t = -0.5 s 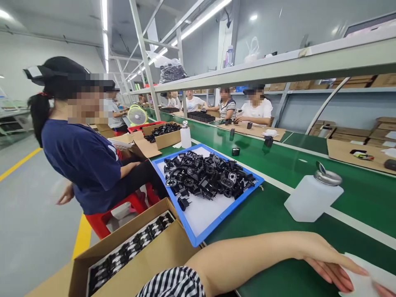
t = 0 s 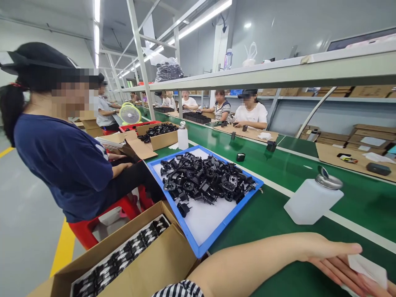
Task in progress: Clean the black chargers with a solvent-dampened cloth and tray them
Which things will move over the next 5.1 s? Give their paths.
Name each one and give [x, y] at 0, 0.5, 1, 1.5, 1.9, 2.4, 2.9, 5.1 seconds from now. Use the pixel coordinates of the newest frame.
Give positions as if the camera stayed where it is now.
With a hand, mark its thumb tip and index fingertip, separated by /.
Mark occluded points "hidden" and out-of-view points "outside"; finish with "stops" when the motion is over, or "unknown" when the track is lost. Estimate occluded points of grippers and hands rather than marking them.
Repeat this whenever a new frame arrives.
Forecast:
white cleaning cloth: [390, 273] outside [338, 171] [341, 173] [351, 174] [343, 182] [373, 180] [345, 292]
black charger body: [241, 157] [241, 157] [241, 157] [241, 157] [241, 157] [241, 157] hidden outside
left hand: [366, 250]/[369, 283] [328, 220]/[343, 239] [344, 249]/[340, 257] [335, 250]/[338, 261] [339, 252]/[339, 262] [343, 257]/[339, 264] [341, 255]/[338, 261] outside/[294, 266]

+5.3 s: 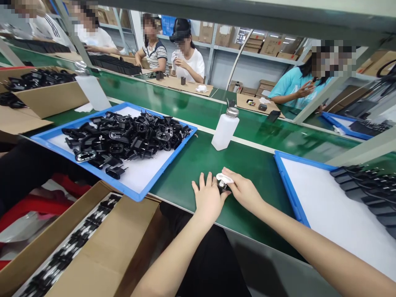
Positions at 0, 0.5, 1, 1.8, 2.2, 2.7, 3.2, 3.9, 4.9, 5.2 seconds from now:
white cleaning cloth: [225, 178] [231, 194] [253, 183] [257, 180] stops
black charger body: [222, 186] [225, 183] [224, 182] [224, 182] [224, 182] [224, 182] [223, 184] [226, 185] [232, 183] [225, 186]
black two-pin plug cap: hidden hidden hidden hidden hidden [230, 188] [233, 171] [228, 180] [232, 181] [226, 182]
left hand: [227, 189]/[216, 177] [222, 189]/[218, 178] [218, 195]/[205, 176] [136, 158]/[131, 154] [143, 154]/[138, 149] [225, 188]/[227, 176] [228, 192]/[221, 179] [226, 188]/[223, 177] [223, 184]/[224, 186] [223, 189]/[220, 182]
right hand: [229, 178]/[219, 172] [237, 198]/[221, 191] [251, 176]/[248, 182] [253, 178]/[252, 171] [267, 162]/[264, 160] [233, 171]/[228, 189] [236, 173]/[234, 169] [231, 185]/[227, 176] [231, 188]/[231, 186] [229, 187]/[226, 183]

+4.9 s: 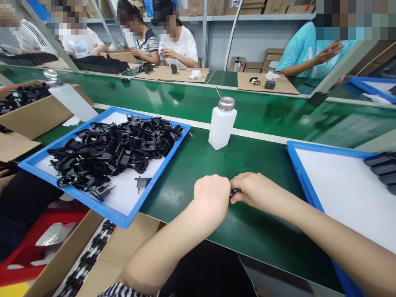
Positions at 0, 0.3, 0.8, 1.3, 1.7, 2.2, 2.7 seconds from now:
black charger body: [233, 192] [226, 196] [228, 195] [228, 194] [229, 204] [230, 223] [355, 188]
black two-pin plug cap: [233, 191] [226, 192] [228, 191] [229, 190] [227, 192] [228, 206] [392, 193]
left hand: [222, 196]/[223, 198] [223, 201]/[219, 191] [220, 199]/[218, 197] [220, 197]/[218, 199] [227, 206]/[227, 193] [231, 224]/[231, 206] [222, 211]/[221, 199]
right hand: [232, 198]/[232, 196] [229, 199]/[226, 192] [234, 198]/[231, 195] [234, 197]/[231, 195] [236, 207]/[229, 192] [237, 230]/[231, 197] [375, 199]/[375, 194]

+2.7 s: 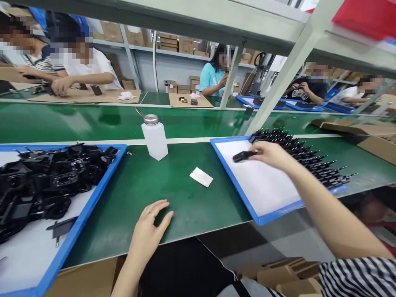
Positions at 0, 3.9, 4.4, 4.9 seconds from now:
right hand: [247, 159]/[247, 157] [282, 199]/[267, 200] [280, 197]/[267, 199] [223, 171]/[221, 174]

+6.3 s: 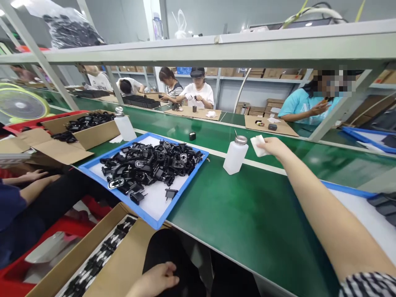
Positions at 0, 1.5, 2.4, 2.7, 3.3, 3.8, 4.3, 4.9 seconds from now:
white cleaning cloth: [259, 146] [239, 136] [243, 137] [242, 136] stops
black charger body: [192, 136] [220, 136] [217, 211] [216, 213] stops
left hand: [173, 278]/[175, 268] [216, 143]/[212, 141] [221, 215]/[218, 204] stops
right hand: [256, 146]/[255, 146] [242, 137]/[239, 123] [246, 139]/[244, 128] [245, 139]/[243, 127] [246, 136]/[246, 126] [244, 137]/[244, 127] stops

